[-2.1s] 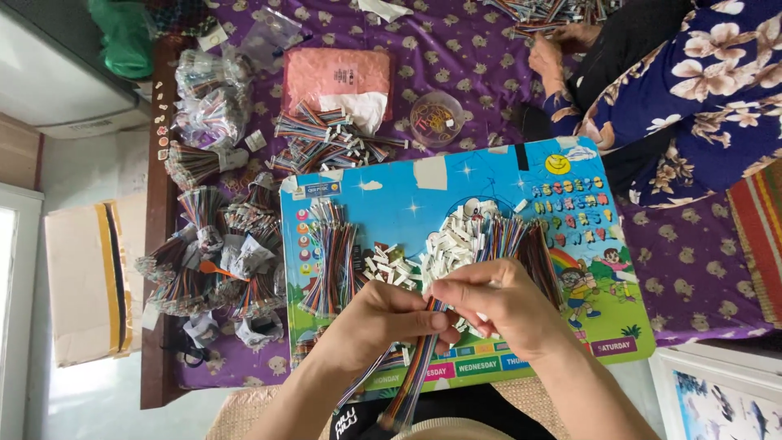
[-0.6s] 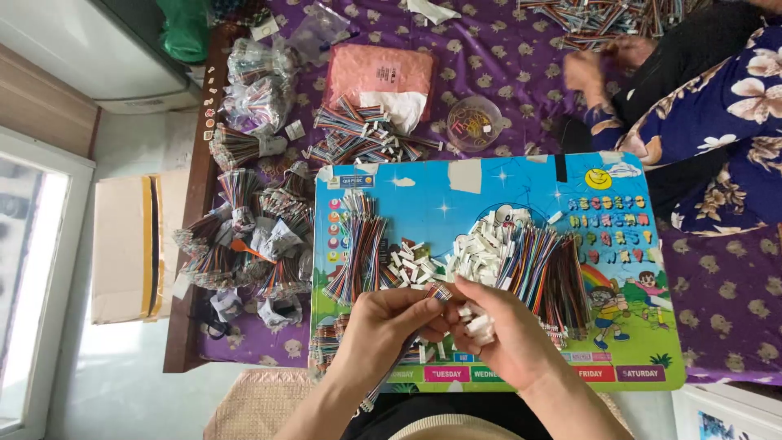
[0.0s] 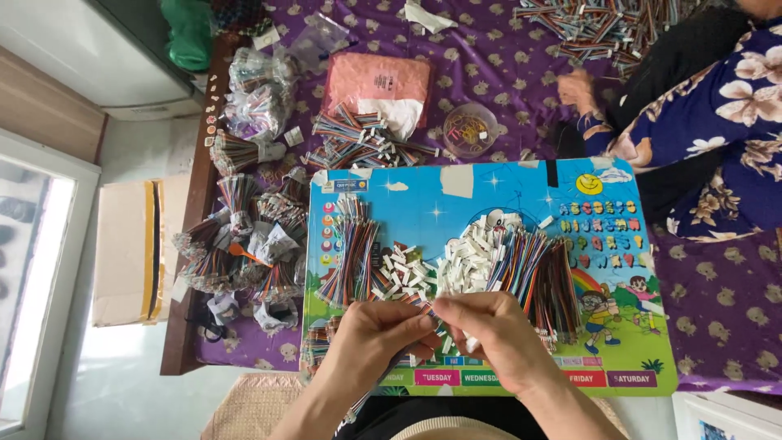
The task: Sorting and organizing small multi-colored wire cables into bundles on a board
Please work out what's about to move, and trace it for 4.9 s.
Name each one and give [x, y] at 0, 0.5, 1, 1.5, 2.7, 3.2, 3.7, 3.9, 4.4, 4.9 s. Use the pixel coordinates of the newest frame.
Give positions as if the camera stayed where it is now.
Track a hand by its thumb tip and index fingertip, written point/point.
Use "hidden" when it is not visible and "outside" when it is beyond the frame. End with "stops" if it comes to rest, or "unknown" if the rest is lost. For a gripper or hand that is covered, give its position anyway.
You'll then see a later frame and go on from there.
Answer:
multi-colored wire cable: [396, 357] [394, 366] [381, 370] [403, 364] [412, 360] [412, 359] [408, 363] [406, 360] stops
handful of white plastic connectors: [470, 341] [465, 338] [474, 327] hidden [526, 347] [527, 352] [526, 358] [528, 358] [517, 359] [520, 357]
left hand: [433, 322]/[442, 327] [433, 324]/[441, 335] [422, 322]/[432, 327] [447, 345]/[448, 358] [469, 355]/[466, 367] [470, 363]/[468, 373] [469, 368]/[468, 376] [467, 359]/[459, 369] [463, 356]/[459, 365] [466, 334]/[430, 350]
right hand: [439, 312]/[433, 317] [434, 311]/[445, 330] [465, 303]/[439, 294] [455, 324]/[449, 317] [489, 352]/[486, 342] [492, 356]/[486, 348] [488, 361]/[484, 354] [484, 359]/[482, 353] [470, 356]/[472, 353] [475, 356]/[474, 355]

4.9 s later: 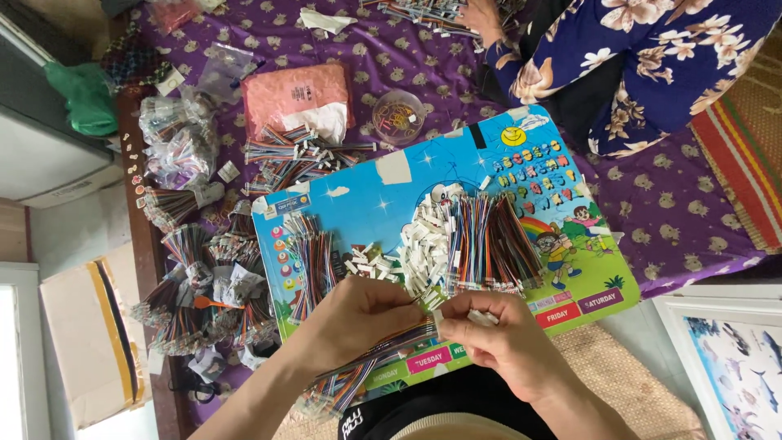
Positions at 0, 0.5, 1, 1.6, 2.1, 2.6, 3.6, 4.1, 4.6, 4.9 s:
multi-colored wire cable: [379, 352] [381, 355] [378, 352] [382, 357] [380, 359] [387, 341] [380, 348] [371, 356] [354, 375] [354, 375]
multi-colored wire cable: hidden hidden hidden hidden hidden hidden hidden hidden [307, 283] [360, 276]
handful of white plastic connectors: [481, 318] [480, 323] [478, 320] [480, 323] [479, 322] [475, 322] [473, 335] [471, 333] [464, 344] hidden
left hand: [423, 313]/[394, 340] [421, 320]/[394, 344] [408, 307]/[411, 318] [416, 323]/[407, 337] [419, 331]/[414, 348] [426, 332]/[409, 354] [415, 334]/[391, 353] [370, 345]/[370, 346] [316, 309]/[312, 330] [366, 320]/[366, 325]
right hand: [441, 331]/[441, 330] [439, 334]/[441, 335] [439, 329]/[437, 329] [439, 333]/[437, 331] [441, 335]/[444, 333] [435, 335]/[440, 333] [437, 336]/[435, 326] [439, 325]/[439, 329] [437, 318]/[427, 329] [388, 326]/[390, 339]

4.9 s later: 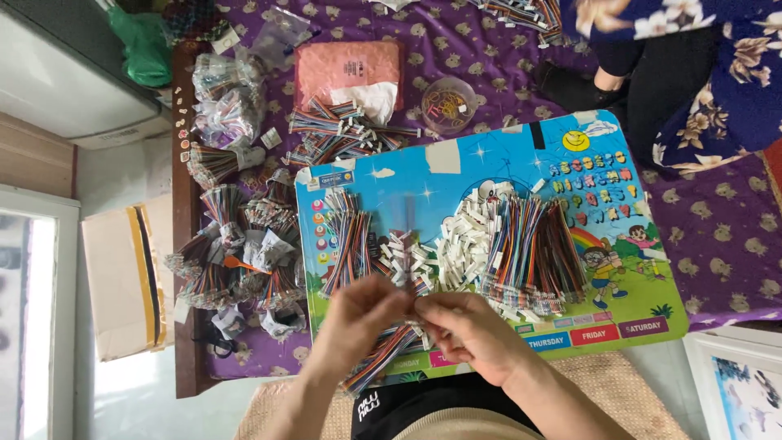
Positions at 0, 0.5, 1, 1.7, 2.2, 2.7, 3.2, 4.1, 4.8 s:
multi-colored wire cable: [403, 257] [430, 247] [412, 257] [420, 258] [420, 284] [437, 351] [434, 355] [428, 344] [426, 337]
handful of white plastic connectors: hidden hidden hidden hidden hidden hidden hidden [476, 313] [506, 318]
left hand: [404, 302]/[403, 307] [439, 289]/[436, 300] [445, 296]/[418, 328] [440, 273]/[458, 282] [403, 228]/[421, 226] [476, 307]/[480, 321] [470, 312]/[476, 323] [467, 297]/[473, 311] [462, 294]/[471, 304]
right hand: [424, 312]/[425, 325] [448, 331]/[467, 348] [456, 329]/[468, 354] [463, 327]/[482, 358] [451, 353]/[465, 383] [478, 277]/[459, 294] [462, 283]/[459, 303] [466, 276]/[474, 313] [480, 286]/[475, 293]

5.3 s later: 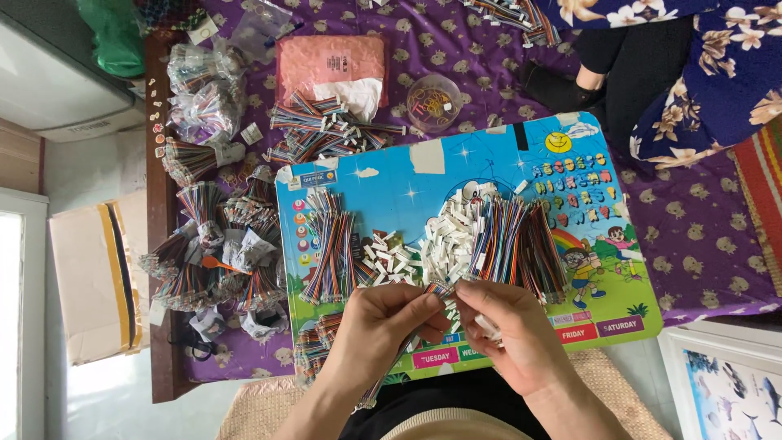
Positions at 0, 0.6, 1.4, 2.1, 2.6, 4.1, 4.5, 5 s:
multi-colored wire cable: [401, 347] [402, 349] [403, 349] [396, 343] [392, 364] [375, 352] [372, 347] [369, 347]
handful of white plastic connectors: [486, 326] [485, 328] [484, 330] [484, 308] [475, 322] [484, 316] stops
left hand: [437, 300]/[447, 315] [439, 302]/[448, 316] [444, 301]/[453, 315] [432, 298]/[441, 314] [438, 333]/[446, 346] [429, 342]/[420, 363] [428, 340]/[419, 356] [426, 336]/[416, 353]
right hand: [462, 292]/[460, 303] [461, 298]/[451, 290] [461, 293]/[458, 316] [481, 291]/[456, 273] [446, 306]/[445, 303] [454, 332]/[444, 320] [450, 335]/[445, 323] [445, 331]/[444, 321]

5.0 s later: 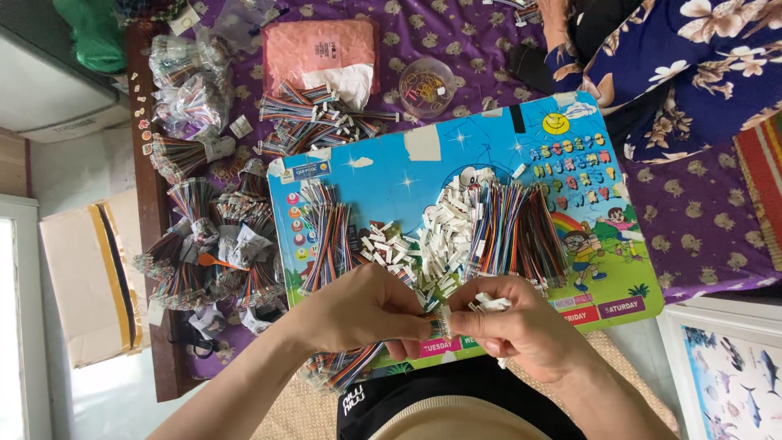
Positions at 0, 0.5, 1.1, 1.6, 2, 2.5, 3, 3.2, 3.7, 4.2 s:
multi-colored wire cable: [374, 343] [378, 341] [386, 331] [393, 325] [405, 319] [378, 340] [370, 347] [366, 350] [366, 350] hidden
multi-colored wire cable: hidden hidden hidden hidden hidden hidden hidden hidden [346, 234] [390, 243]
handful of white plastic connectors: [491, 304] [491, 307] [491, 306] [492, 299] [484, 300] [465, 309] [454, 307] [454, 307] [396, 316] hidden
left hand: [432, 330]/[422, 348] [432, 322]/[419, 343] [429, 310]/[427, 328] [431, 308]/[420, 329] [430, 304]/[410, 322] [382, 313]/[385, 290] [435, 311]/[443, 310] [325, 274]/[311, 257] [342, 262]/[328, 249] [412, 299]/[383, 329]
right hand: [451, 324]/[449, 314] [448, 322]/[449, 311] [444, 310]/[440, 305] [444, 307]/[443, 303] [439, 306]/[438, 301] [453, 278]/[450, 298] [450, 265]/[428, 282] [457, 256]/[432, 292] [385, 284]/[371, 292] [417, 316]/[434, 328]

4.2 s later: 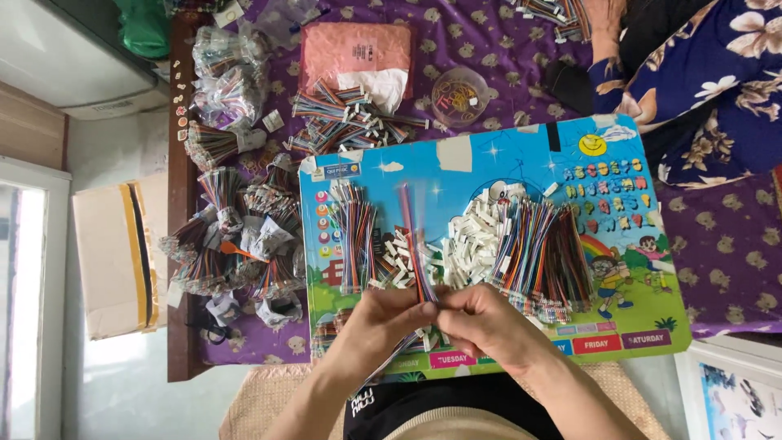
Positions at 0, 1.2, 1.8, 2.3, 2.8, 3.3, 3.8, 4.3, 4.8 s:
multi-colored wire cable: [417, 251] [433, 359] [423, 356] [420, 360] [413, 354] [403, 341] [391, 365] [387, 362] [387, 350]
handful of white plastic connectors: hidden hidden [499, 327] [491, 332] [489, 328] [488, 324] [481, 314] [474, 306] [503, 327]
left hand: [436, 309]/[404, 336] [471, 312]/[479, 313] [459, 320]/[463, 330] [453, 320]/[455, 330] [446, 311]/[457, 325] [437, 309]/[441, 327] [443, 337]/[442, 351] stops
right hand: [436, 326]/[454, 340] [464, 293]/[446, 291] [463, 287]/[450, 293] [456, 290]/[447, 294] [447, 295]/[437, 296] [459, 304]/[447, 276] [456, 317]/[443, 309] [451, 311]/[436, 289] [471, 317]/[465, 306]

